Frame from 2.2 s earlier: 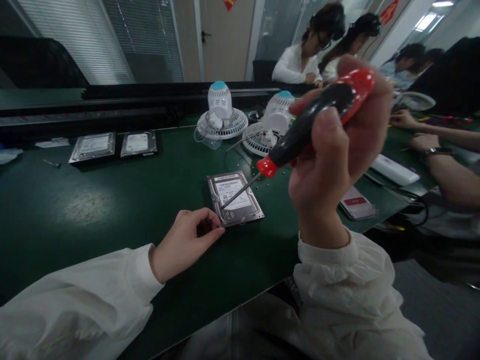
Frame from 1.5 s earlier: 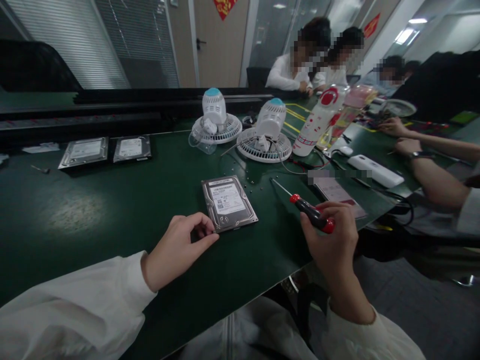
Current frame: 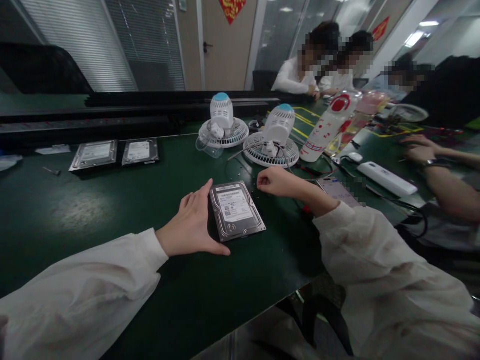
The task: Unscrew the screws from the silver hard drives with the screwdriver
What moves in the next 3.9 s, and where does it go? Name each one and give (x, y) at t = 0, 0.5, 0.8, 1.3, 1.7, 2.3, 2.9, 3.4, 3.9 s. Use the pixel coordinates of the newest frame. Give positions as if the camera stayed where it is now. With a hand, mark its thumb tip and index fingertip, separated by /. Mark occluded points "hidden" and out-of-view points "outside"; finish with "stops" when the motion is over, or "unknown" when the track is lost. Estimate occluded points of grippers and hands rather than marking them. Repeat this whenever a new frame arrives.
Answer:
silver hard drive with white label: (237, 210) (238, 215) (235, 234) (237, 246) stops
small screw: hidden hidden (252, 196) (247, 204) stops
left hand: (229, 251)/(211, 178) (225, 249)/(217, 185) (219, 275)/(217, 201) (220, 294)/(218, 213) stops
right hand: (262, 188)/(259, 190) (266, 180)/(267, 182) (251, 194)/(256, 195) (247, 208)/(248, 206) (244, 206)/(246, 204) stops

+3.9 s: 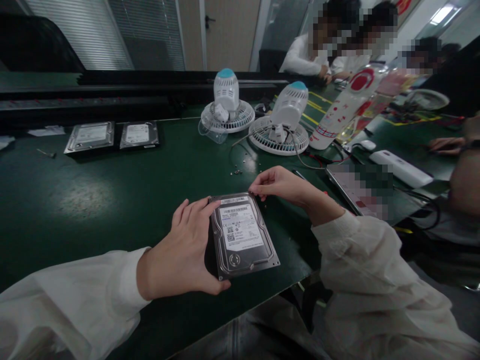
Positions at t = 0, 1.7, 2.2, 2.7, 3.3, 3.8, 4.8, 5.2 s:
red and black screwdriver: hidden (354, 200) (366, 114) (348, 112) (322, 109) (304, 116) (296, 114) (293, 114)
left hand: (225, 280)/(223, 201) (251, 197)/(252, 189) (248, 199)/(253, 192) stops
right hand: (247, 193)/(251, 194) (349, 200)/(358, 194) (374, 103)/(421, 37) unknown

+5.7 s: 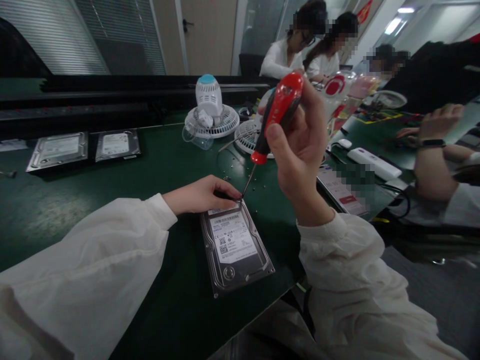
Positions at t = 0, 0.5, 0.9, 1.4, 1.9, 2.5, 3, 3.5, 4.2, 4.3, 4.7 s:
red and black screwdriver: (272, 122) (281, 126) (279, 126) (282, 126) (278, 125) (276, 123) (279, 123) stops
right hand: (275, 134)/(294, 80) (266, 135)/(301, 94) (263, 133)/(294, 100) (262, 127)/(289, 110) (269, 128)/(275, 105) (263, 132)/(273, 110) (277, 125)/(273, 103) (275, 126)/(272, 108) (267, 133)/(277, 101) (273, 129)/(272, 98) (271, 127)/(276, 99)

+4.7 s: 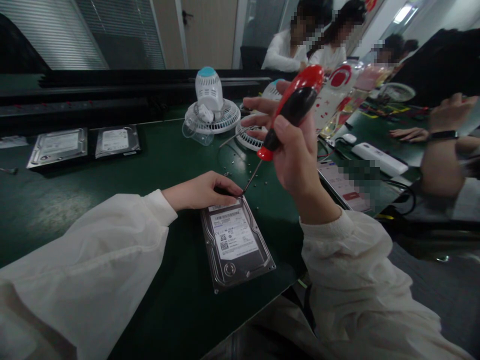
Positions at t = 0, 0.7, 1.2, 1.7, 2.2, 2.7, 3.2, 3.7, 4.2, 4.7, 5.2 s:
red and black screwdriver: (283, 116) (282, 115) (283, 113) (286, 117) (284, 115) (280, 114) (275, 114) (274, 113) (277, 113) stops
right hand: (274, 119)/(279, 90) (269, 117)/(278, 100) (264, 121)/(281, 96) (271, 117)/(282, 95) (272, 120)/(281, 89) (275, 118)/(275, 88) (275, 114)/(276, 91) (265, 119)/(273, 99) (264, 118)/(274, 101) (265, 117)/(276, 102) (264, 121)/(274, 101)

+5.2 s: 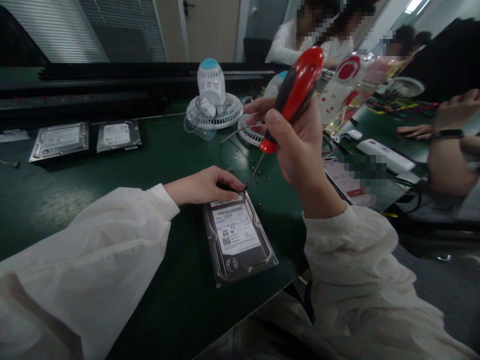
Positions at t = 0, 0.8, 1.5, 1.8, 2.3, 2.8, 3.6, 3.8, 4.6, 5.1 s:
right hand: (269, 113)/(281, 91) (269, 110)/(280, 93) (283, 108)/(280, 89) (273, 108)/(282, 89) (276, 110)/(280, 89) (277, 110)/(276, 85) (262, 112)/(277, 95) (277, 112)/(282, 86) (271, 106)/(284, 92) (275, 105)/(287, 89)

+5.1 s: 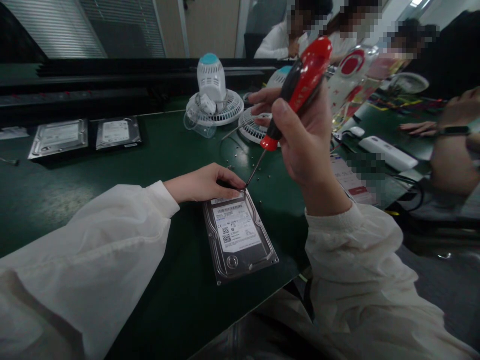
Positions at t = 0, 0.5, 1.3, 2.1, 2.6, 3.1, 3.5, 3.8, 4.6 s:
right hand: (277, 99)/(290, 83) (284, 92)/(291, 81) (298, 82)/(293, 79) (291, 96)/(288, 71) (303, 90)/(293, 67) (300, 86)/(291, 71) (294, 91)/(289, 74) (292, 92)/(294, 77) (273, 102)/(295, 81)

